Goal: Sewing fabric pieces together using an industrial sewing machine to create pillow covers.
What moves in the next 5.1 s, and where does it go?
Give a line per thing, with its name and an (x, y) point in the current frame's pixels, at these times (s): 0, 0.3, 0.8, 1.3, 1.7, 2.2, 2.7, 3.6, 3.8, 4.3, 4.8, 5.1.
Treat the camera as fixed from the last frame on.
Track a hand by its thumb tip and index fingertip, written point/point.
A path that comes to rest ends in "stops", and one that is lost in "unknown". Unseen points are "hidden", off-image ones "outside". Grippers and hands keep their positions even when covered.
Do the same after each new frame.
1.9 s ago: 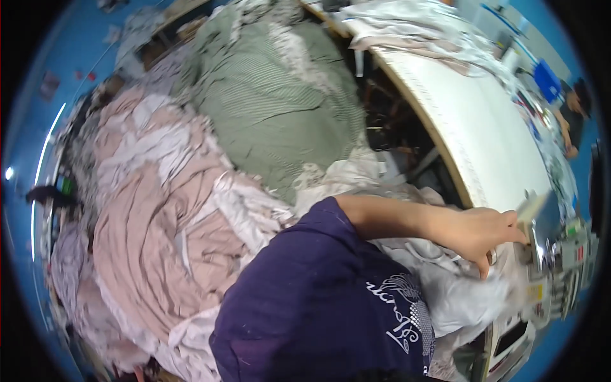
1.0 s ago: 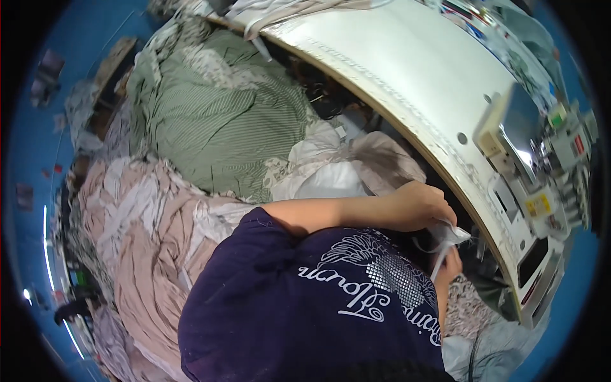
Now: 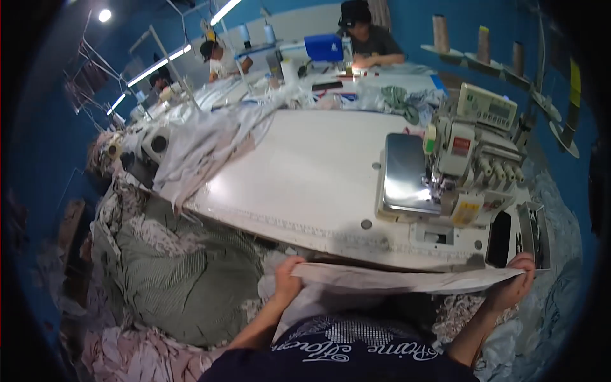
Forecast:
white and pale pink fabric cover: (372, 285) (261, 260) (361, 214) (361, 226) (359, 234) (360, 236) (357, 234) (354, 234) (353, 236) (348, 239) (349, 233) (348, 232)
left hand: (299, 267)/(302, 261) (159, 193)/(148, 179) (395, 190)/(413, 155) (412, 197)/(412, 196) (412, 229)/(416, 203) (410, 217)/(412, 207) (412, 209)/(415, 206) (416, 218)/(414, 207) (414, 218)/(412, 208) (404, 230)/(406, 224) (414, 216)/(414, 213) (415, 218)/(416, 215)
right hand: (519, 267)/(514, 268) (427, 273)/(433, 273) (429, 195)/(426, 188) (422, 256)/(441, 230) (439, 220)/(438, 217) (453, 222)/(455, 219) (436, 224)/(440, 210) (431, 224)/(431, 220) (439, 223)/(437, 224) (441, 227)/(440, 227) (426, 237)/(440, 211) (423, 235)/(436, 218)

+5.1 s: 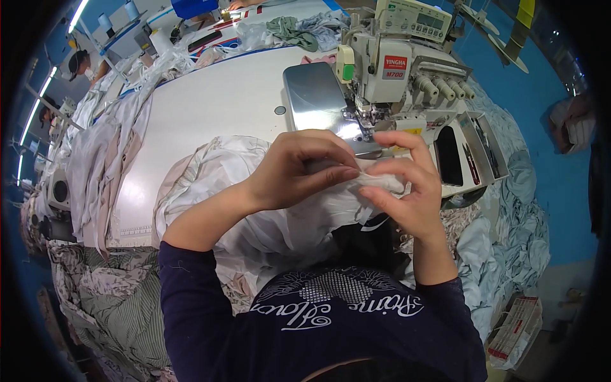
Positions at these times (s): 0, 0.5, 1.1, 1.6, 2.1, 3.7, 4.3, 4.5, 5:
white and pale pink fabric cover: (272, 222) (272, 223) (285, 222) (288, 217) (284, 218) (296, 209) (299, 206) stops
left hand: (351, 174)/(350, 169) (350, 180)/(345, 173) (343, 168)/(340, 163) (342, 167)/(345, 140) (343, 154)/(344, 146) (320, 161)/(346, 149) (325, 152)/(353, 140) stops
right hand: (367, 191)/(379, 167) (377, 186)/(397, 179) (398, 172)/(402, 167) (388, 162)/(399, 136) (384, 156)/(390, 133) (378, 146)/(390, 134) (376, 134)/(385, 123) stops

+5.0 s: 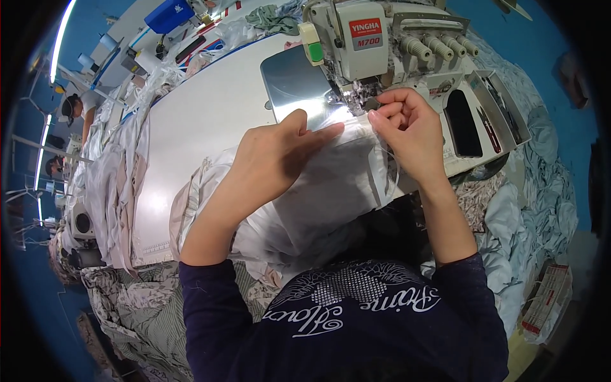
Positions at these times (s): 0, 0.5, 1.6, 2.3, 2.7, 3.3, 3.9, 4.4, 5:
white and pale pink fabric cover: (296, 208) (296, 210) (295, 200) (297, 215) (298, 215) (299, 211) (302, 190) (304, 185) (286, 173)
left hand: (314, 146)/(340, 130) (311, 152)/(340, 136) (299, 138)/(317, 117) (339, 157)/(357, 146) (330, 156)/(354, 143) (331, 159)/(352, 141) (299, 108)/(308, 84) (240, 240)/(241, 241) (180, 203)/(184, 206)
right hand: (372, 117)/(380, 103) (374, 119)/(380, 105) (382, 128)/(389, 106) (387, 157)/(388, 146) (377, 155)/(373, 159) (371, 155)/(370, 159) (368, 147)/(371, 161) (364, 154)/(365, 168) (364, 151)/(371, 163)

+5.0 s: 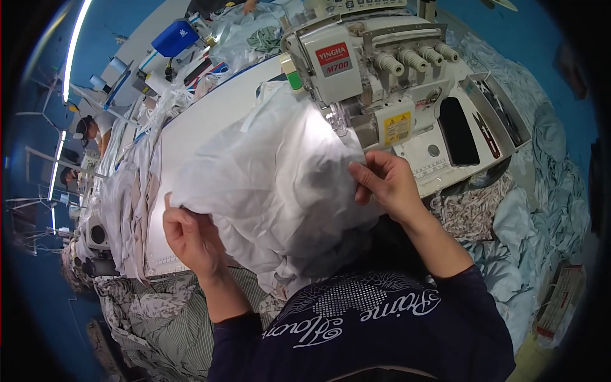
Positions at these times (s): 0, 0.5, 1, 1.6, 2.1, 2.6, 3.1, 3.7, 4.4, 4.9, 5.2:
white and pale pink fabric cover: (277, 191) (261, 182) (248, 163) (277, 173) (290, 193) (273, 177) (276, 186) (256, 183) (272, 192) (269, 193) (274, 191)
left hand: (185, 217)/(188, 220) (132, 157)/(134, 153) (93, 78)/(97, 64) (194, 123)/(179, 101) (216, 174)/(212, 175) (169, 88)/(162, 86) (264, 224)/(258, 206) (152, 93)/(149, 90) (198, 168)/(189, 159) (268, 229)/(261, 204) (209, 181)/(209, 170)

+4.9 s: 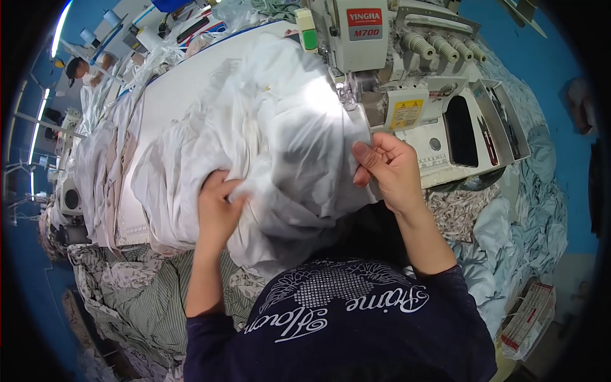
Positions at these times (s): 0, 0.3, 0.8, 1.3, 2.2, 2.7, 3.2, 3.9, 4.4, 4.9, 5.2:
white and pale pink fabric cover: (258, 162) (265, 160) (250, 135) (267, 150) (237, 145) (253, 152) (250, 142) (232, 124) (214, 124) (229, 144) (248, 146)
left hand: (250, 201)/(246, 174) (192, 142)/(194, 130) (141, 20)/(136, 18) (249, 173)/(241, 151) (136, 20)/(130, 17) (203, 118)/(199, 108) (160, 15)/(152, 15) unknown

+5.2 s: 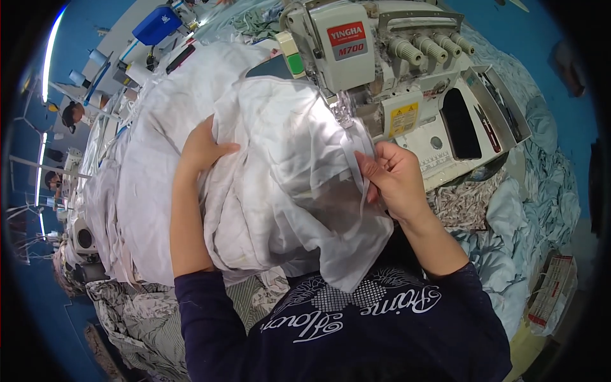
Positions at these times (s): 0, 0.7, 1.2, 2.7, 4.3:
white and pale pink fabric cover: (248, 177) (242, 176) (216, 170) (197, 186) (207, 193)
left hand: (234, 143)/(219, 120) (262, 127)/(254, 70) (324, 169)/(343, 150) (289, 159)/(300, 144) (311, 169)/(319, 162)
right hand: (355, 157)/(363, 169) (371, 153)/(364, 170) (364, 158)/(361, 170) (386, 235)/(388, 221) (362, 178)/(361, 188)

